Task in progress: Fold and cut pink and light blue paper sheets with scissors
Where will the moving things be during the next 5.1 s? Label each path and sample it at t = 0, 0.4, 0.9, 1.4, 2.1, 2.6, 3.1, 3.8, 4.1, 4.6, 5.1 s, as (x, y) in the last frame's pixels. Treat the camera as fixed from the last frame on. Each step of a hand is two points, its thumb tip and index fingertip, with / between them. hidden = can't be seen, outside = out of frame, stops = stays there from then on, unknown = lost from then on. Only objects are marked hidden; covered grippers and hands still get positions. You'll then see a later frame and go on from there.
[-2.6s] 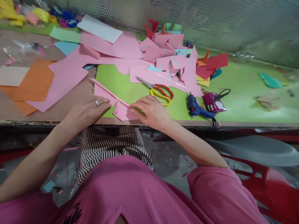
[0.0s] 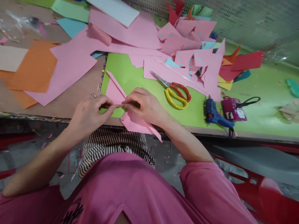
left hand: (115, 105)/(113, 108) (114, 104)/(110, 107) (116, 105)/(114, 109) (116, 106)/(112, 110) (114, 106)/(118, 105) (112, 105)/(113, 105) (112, 106)/(112, 105) (113, 107)/(121, 106) (114, 108)/(122, 105) (112, 111)/(124, 104) (112, 112)/(124, 105)
right hand: (124, 104)/(124, 105) (125, 104)/(124, 105) (122, 106)/(121, 106) (123, 105)/(123, 107) (130, 104)/(123, 105) (133, 105)/(124, 106) (126, 104)/(123, 106) (128, 103)/(124, 106) (129, 104)/(127, 106) (129, 104)/(126, 104) (132, 108)/(126, 108)

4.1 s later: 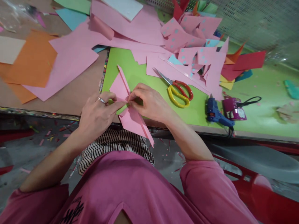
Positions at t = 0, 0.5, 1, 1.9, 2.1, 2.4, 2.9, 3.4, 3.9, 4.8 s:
folded pink paper: (127, 100) (128, 99) (129, 100) (129, 99) (128, 97) (126, 95) (124, 94) (122, 94) (120, 96) (126, 92)
left hand: (116, 105)/(124, 102) (115, 107)/(126, 101) (114, 108)/(126, 102) (106, 105)/(120, 98) (111, 105)/(120, 97) (119, 106)/(122, 100) (121, 116)/(130, 107) (121, 118)/(125, 109) (122, 119)/(129, 110) (120, 112)/(124, 104)
right hand: (132, 101)/(129, 103) (132, 101)/(128, 101) (134, 105)/(128, 106) (135, 104)/(128, 104) (133, 113)/(127, 106) (143, 116)/(140, 108) (136, 111)/(134, 102) (131, 110)/(124, 100) (129, 103)/(124, 98) (142, 108)/(140, 102)

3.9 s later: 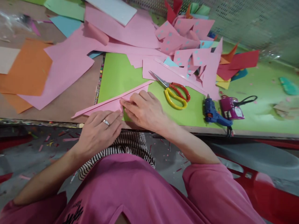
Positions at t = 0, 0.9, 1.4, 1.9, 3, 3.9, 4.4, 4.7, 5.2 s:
folded pink paper: (117, 100) (122, 97) (122, 101) (118, 103) (119, 101) (121, 105) (123, 104) (128, 105) (128, 103)
left hand: (120, 123)/(126, 115) (117, 117)/(120, 109) (126, 122)/(126, 111) (124, 122)/(121, 115) (123, 122)/(125, 112) (110, 130)/(112, 116) (113, 127)/(121, 118) (120, 139)/(128, 125) (124, 122)/(127, 118)
right hand: (127, 107)/(122, 102) (139, 112)/(137, 105) (131, 116)/(127, 106) (123, 113)/(120, 105) (127, 110)/(123, 103) (127, 130)/(127, 115) (132, 118)/(129, 113) (139, 115)/(131, 112) (142, 115)/(138, 110)

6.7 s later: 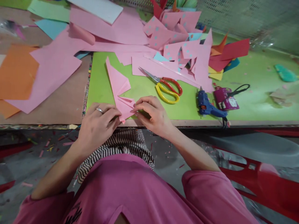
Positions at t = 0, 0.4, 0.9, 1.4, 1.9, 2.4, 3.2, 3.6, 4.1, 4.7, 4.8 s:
left hand: (119, 115)/(120, 115) (120, 121)/(124, 119) (122, 119)/(121, 120) (123, 113)/(119, 114) (122, 111)/(118, 115) (123, 111)/(122, 98) (122, 106)/(121, 100) (118, 107)/(118, 101) (119, 109)/(119, 103) (117, 110)/(120, 100) (119, 112)/(120, 104)
right hand: (135, 112)/(133, 112) (136, 115)/(133, 115) (135, 114)/(134, 114) (134, 112)/(134, 114) (133, 113)/(134, 112) (133, 111)/(135, 112) (133, 111)/(135, 112) (123, 114)/(123, 112) (122, 116)/(123, 116) (122, 109)/(125, 110) (121, 108)/(125, 108)

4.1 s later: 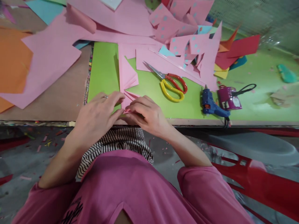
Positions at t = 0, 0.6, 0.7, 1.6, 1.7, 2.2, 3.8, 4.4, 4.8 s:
folded pink paper: (125, 89) (124, 88) (124, 88) (127, 88) (128, 88) (128, 88) (130, 79) (127, 82) (129, 66)
right hand: (126, 114)/(126, 114) (125, 106)/(128, 108) (124, 105)/(128, 106) (142, 113)/(136, 111) (142, 113)/(136, 112) (139, 118)/(132, 112) (153, 69)/(146, 75) (145, 77)/(146, 83) (155, 67)/(155, 72)

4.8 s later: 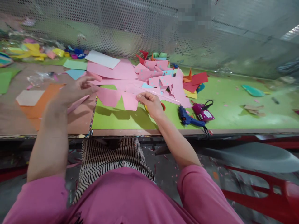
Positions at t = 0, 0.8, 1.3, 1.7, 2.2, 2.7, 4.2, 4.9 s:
folded pink paper: (121, 96) (121, 108) (122, 114) (121, 114) (121, 112) stops
right hand: (136, 96)/(137, 99) (132, 95)/(132, 84) (128, 119)/(126, 118) (130, 124)/(127, 124) (126, 121)/(131, 123) (125, 117)/(131, 121) (129, 122)/(127, 122) (130, 123)/(126, 122)

